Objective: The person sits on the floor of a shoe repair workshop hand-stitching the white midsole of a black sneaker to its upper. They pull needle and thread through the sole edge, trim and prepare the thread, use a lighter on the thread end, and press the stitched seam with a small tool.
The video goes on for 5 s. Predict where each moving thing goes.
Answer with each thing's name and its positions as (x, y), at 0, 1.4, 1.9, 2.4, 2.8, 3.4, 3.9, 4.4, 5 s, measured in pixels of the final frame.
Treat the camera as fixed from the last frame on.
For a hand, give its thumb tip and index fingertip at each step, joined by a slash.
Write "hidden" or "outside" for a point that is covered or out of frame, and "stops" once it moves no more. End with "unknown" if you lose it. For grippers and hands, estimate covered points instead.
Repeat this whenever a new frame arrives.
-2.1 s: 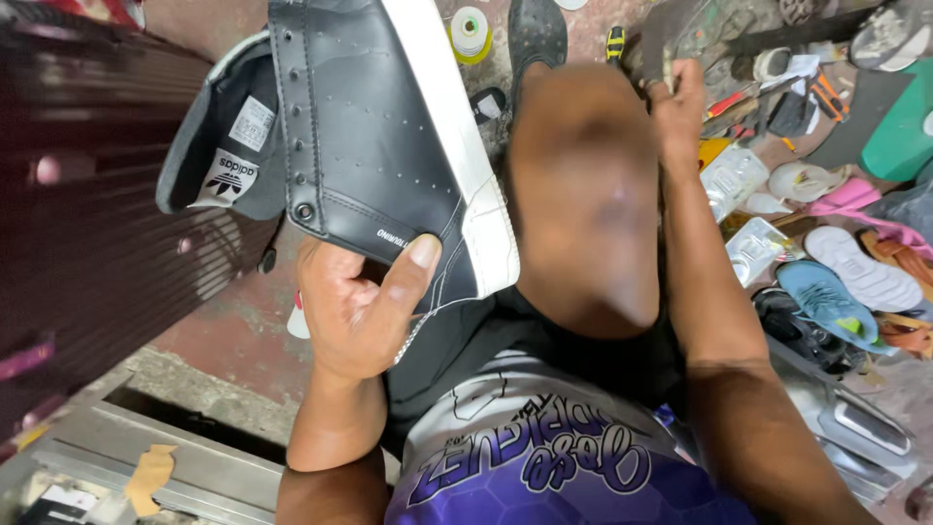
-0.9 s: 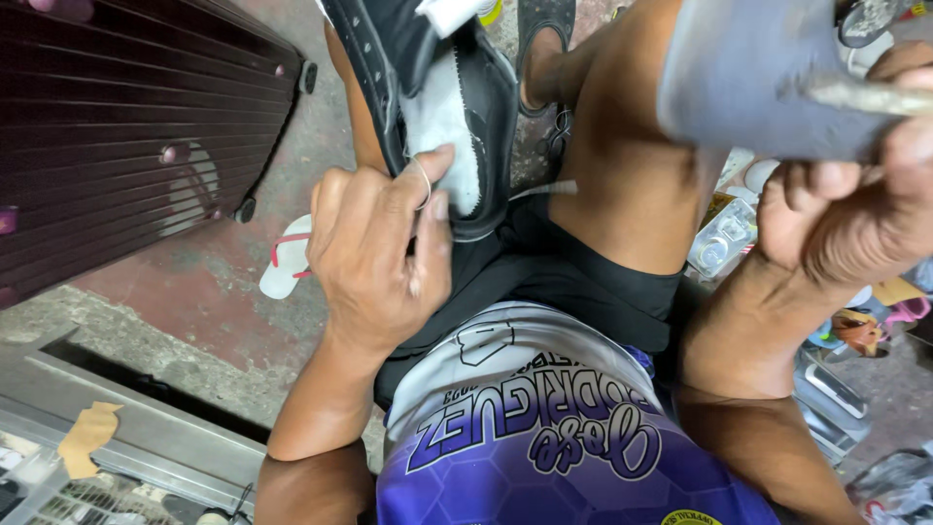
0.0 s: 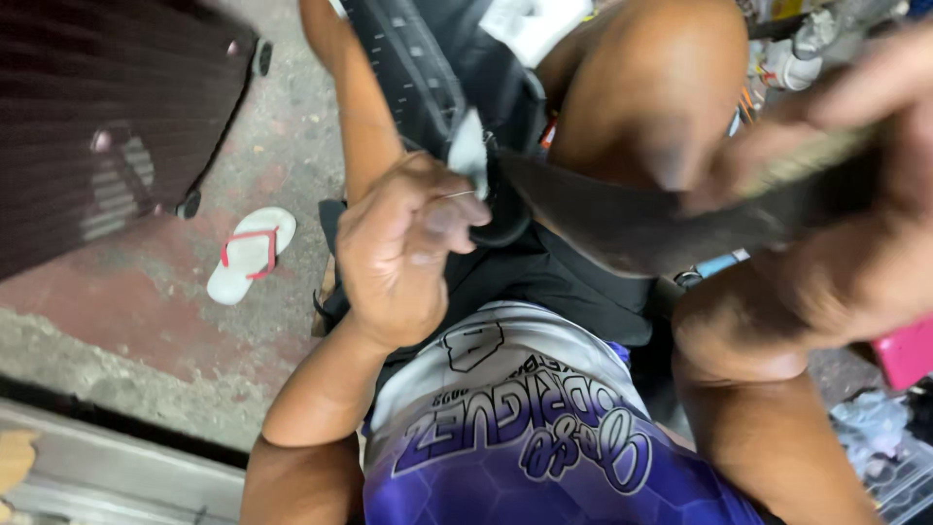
black sneaker with white sole: (452, 88) (461, 116) (364, 114) (390, 107) (477, 85) (500, 52) (507, 50) (493, 56) (510, 35)
curved cobbler's knife: (685, 226) hidden (700, 105) (752, 95) (788, 88) (681, 108) (688, 114) (623, 157) (604, 154)
length of white thread: (461, 194) hidden (317, 197) (433, 145) (403, 145) (394, 94) (530, 119) (508, 106) (525, 86)
left hand: (434, 201)/(462, 198) (458, 193)/(441, 171) (412, 226)/(361, 186) (352, 189)/(336, 197) (490, 169)/(466, 190) (538, 132)/(536, 120) (502, 109)/(495, 97) (476, 91)/(459, 67) (502, 78)/(485, 76)

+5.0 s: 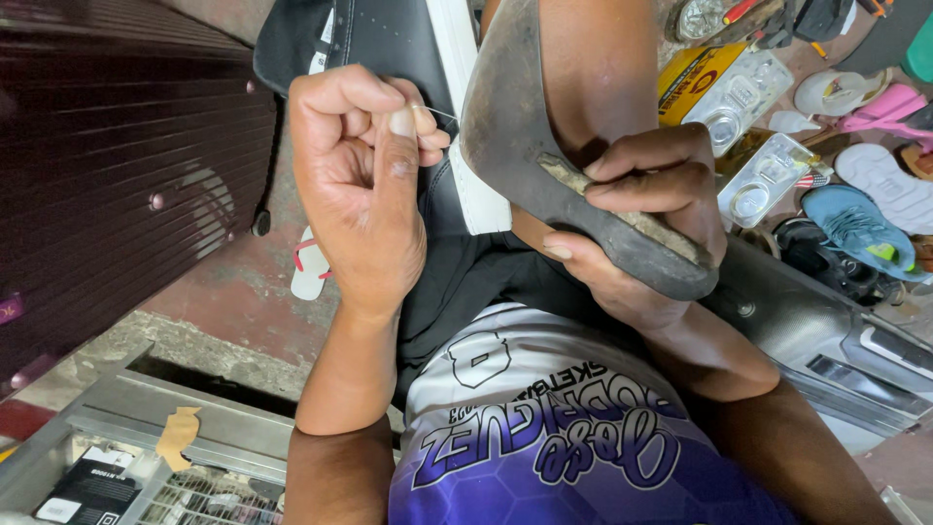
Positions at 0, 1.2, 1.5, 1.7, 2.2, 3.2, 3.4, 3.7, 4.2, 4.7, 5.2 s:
black sneaker with white sole: (401, 66) (397, 69) (393, 69) (398, 101) (357, 59) outside outside outside outside outside outside
curved cobbler's knife: (542, 168) (527, 186) (523, 193) (587, 179) (863, 71) outside outside stops
orange lighter: hidden hidden hidden hidden (592, 80) (592, 80) (592, 80) (592, 80) (647, 33) outside outside
length of white thread: (436, 112) (433, 124) (427, 123) (398, 118) (322, 49) outside outside outside outside outside outside
left hand: (407, 111)/(387, 114) (402, 131)/(372, 131) (383, 124)/(356, 126) (328, 131)/(305, 120) (403, 192)/(377, 209) (335, 15)/(304, 3) outside outside outside (415, 16)/outside (424, 43)/(416, 23)
right hand: (536, 236)/(600, 190) (515, 261)/(584, 222) (524, 259)/(588, 226) (600, 241)/(671, 203) (913, 95)/(900, 75) (607, 6)/outside (580, 25)/(584, 8) (598, 45)/(615, 43) (585, 34)/(598, 44) outside outside

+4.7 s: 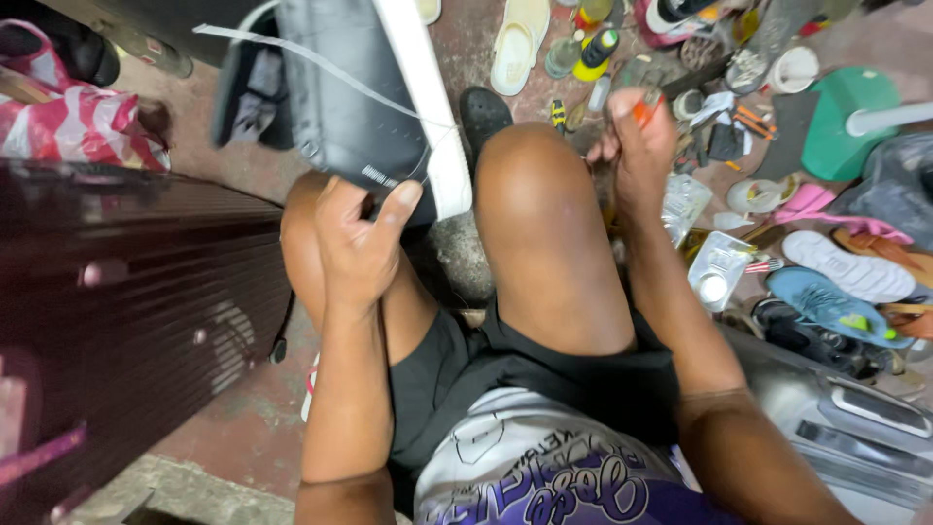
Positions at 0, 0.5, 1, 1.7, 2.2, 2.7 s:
black sneaker with white sole: (364, 95) (379, 138) (297, 77) (281, 88) (240, 100) (282, 101)
orange lighter: (643, 111) (538, 74) (502, 71) (442, 66) (402, 124) (410, 124)
length of white thread: (335, 70) (405, 80) hidden hidden hidden hidden
left hand: (409, 188)/(404, 170) (416, 203)/(410, 191) (288, 78)/(294, 59) (369, 139)/(338, 87) (352, 128)/(327, 118) (369, 136)/(358, 126)
right hand: (611, 110)/(606, 110) (552, 84)/(547, 75) outside/(522, 3) (435, 89)/(436, 81) (412, 81)/(383, 131) (398, 81)/(405, 139)

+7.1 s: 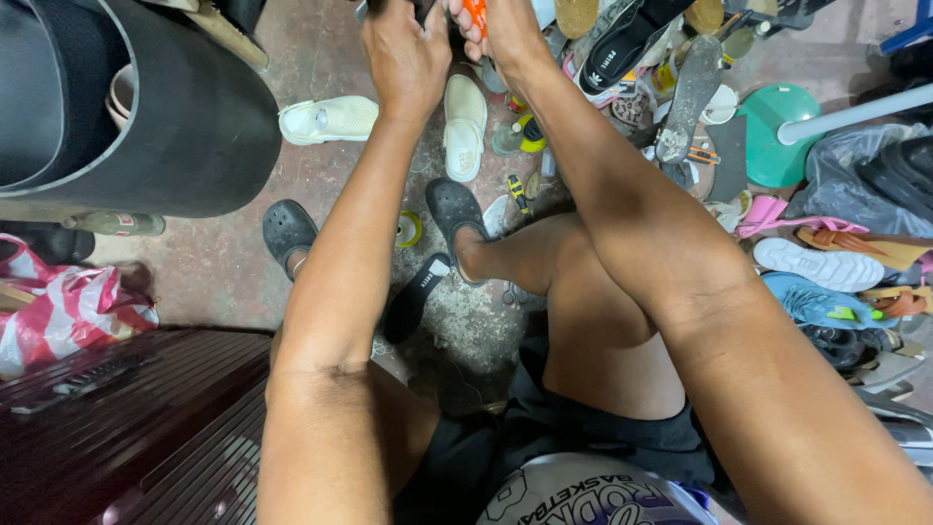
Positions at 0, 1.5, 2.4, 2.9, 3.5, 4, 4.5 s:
black sneaker with white sole: (423, 9) (451, 9) (252, 300) (285, 245) (377, 297) (411, 396) (406, 405)
orange lighter: (474, 15) hidden (547, 228) (574, 234) stops
small stitching awl: hidden hidden hidden hidden (552, 233) (564, 427) (547, 434)
left hand: outside outside (249, 326)/(216, 309) (352, 333)/(338, 312) (419, 387)/(414, 364) (477, 463)/(466, 447) (473, 460)/(464, 448)

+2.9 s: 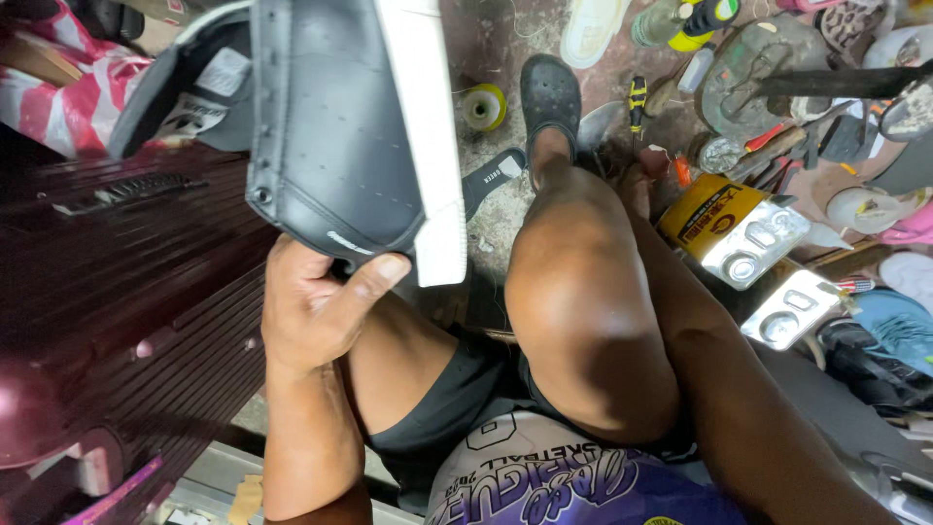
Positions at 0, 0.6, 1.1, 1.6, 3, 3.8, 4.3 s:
black sneaker with white sole: (343, 131) (439, 237) (445, 338) (437, 342) (429, 343) (438, 352) (426, 340)
small stitching awl: hidden (666, 185) (596, 425) (578, 431) (515, 407) (506, 387) hidden
left hand: (399, 263)/(389, 231) (459, 350)/(460, 321) (492, 421)/(486, 401) (489, 414)/(483, 401) (479, 414)/(476, 399) (496, 405)/(487, 389) (483, 393)/(473, 382)
right hand: (593, 154)/(603, 158) (691, 182)/(663, 182) (574, 409)/(557, 390) (554, 407)/(525, 396) (568, 443)/(527, 401) (559, 419)/(523, 388) (521, 393)/(520, 396)

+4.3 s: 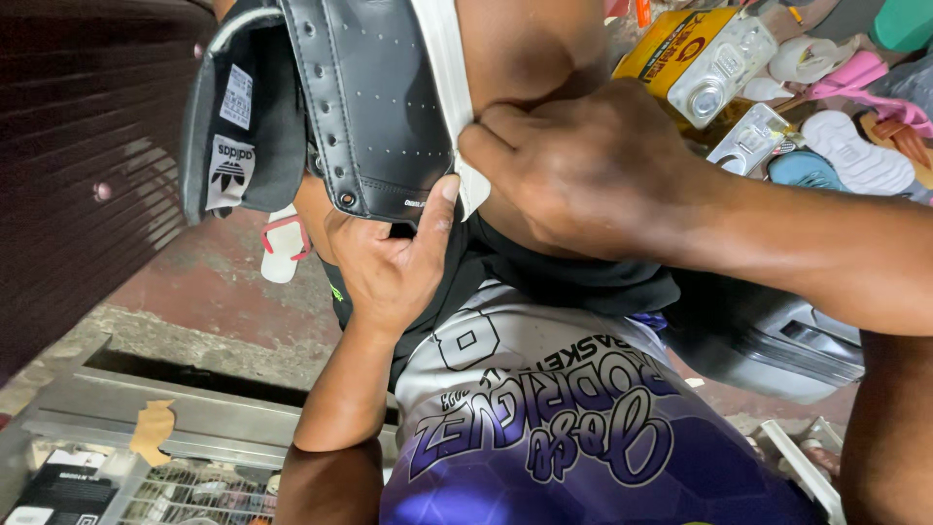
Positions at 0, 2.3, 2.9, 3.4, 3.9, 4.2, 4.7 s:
black sneaker with white sole: (372, 109) outside outside outside outside (922, 79) (742, 31)
left hand: (452, 185)/(438, 173) outside outside unknown
right hand: (505, 170)/(508, 161) (821, 206)/(821, 193) (821, 146)/(823, 138) (843, 91)/(844, 88) (802, 91)/(801, 94) (783, 82)/(781, 88) (731, 42)/(735, 50)

